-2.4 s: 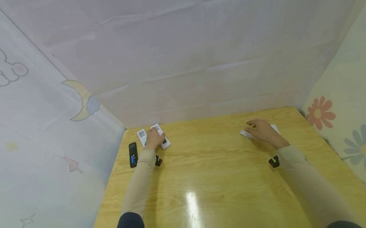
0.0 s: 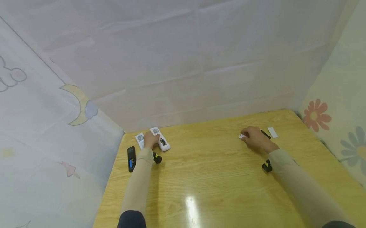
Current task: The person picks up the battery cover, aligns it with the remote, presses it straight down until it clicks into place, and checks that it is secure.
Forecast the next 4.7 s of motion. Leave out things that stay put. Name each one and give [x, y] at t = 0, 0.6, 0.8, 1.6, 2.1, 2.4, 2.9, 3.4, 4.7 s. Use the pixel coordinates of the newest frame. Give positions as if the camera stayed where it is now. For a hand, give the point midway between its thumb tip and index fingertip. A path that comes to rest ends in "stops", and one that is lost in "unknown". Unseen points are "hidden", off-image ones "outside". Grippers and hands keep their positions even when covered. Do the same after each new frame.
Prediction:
large white remote control: [160, 139] [159, 138] [159, 138] [159, 137] [158, 137] [158, 136] [161, 137] [163, 136] [170, 133]
white battery cover: [243, 137] [246, 137] [248, 138] [249, 139] [248, 137] [247, 137] [246, 135] [245, 134] [238, 131]
left hand: [159, 136] [158, 135] [157, 134] [157, 134] [157, 134] [157, 132] [159, 132] [161, 131] [169, 128]
right hand: [246, 136] [248, 137] [249, 135] [250, 134] [250, 131] [250, 131] [249, 129] [248, 127] [242, 124]

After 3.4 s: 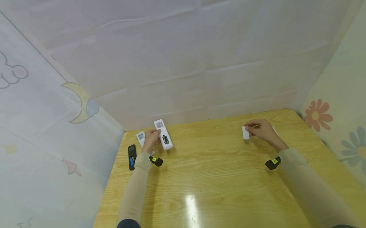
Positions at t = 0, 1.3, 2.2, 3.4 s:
large white remote control: [164, 134] [171, 132] [176, 131] [180, 131]
white battery cover: [246, 133] [239, 130] [236, 129] [233, 127]
left hand: [162, 129] [170, 126] [175, 125] [179, 125]
right hand: [249, 127] [243, 124] [241, 124] [237, 121]

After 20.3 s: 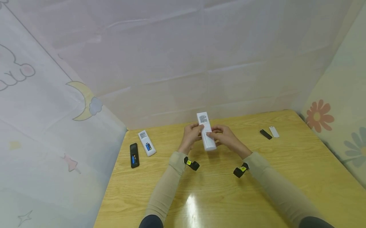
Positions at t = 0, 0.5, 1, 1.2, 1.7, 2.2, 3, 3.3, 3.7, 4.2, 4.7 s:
large white remote control: [206, 131] [206, 131] [203, 130] [201, 130] [195, 129] [193, 129] [187, 128] [184, 128] [181, 128] [177, 130] [173, 133]
white battery cover: [208, 139] [208, 138] [205, 138] [203, 137] [197, 137] [195, 136] [189, 135] [186, 136] [183, 136] [179, 138] [175, 140]
left hand: [206, 125] [206, 124] [203, 124] [201, 124] [195, 123] [193, 123] [186, 123] [183, 124] [180, 124] [177, 126] [173, 129]
right hand: [212, 132] [211, 133] [209, 131] [206, 131] [201, 130] [199, 131] [193, 130] [191, 130] [188, 131] [185, 133] [180, 136]

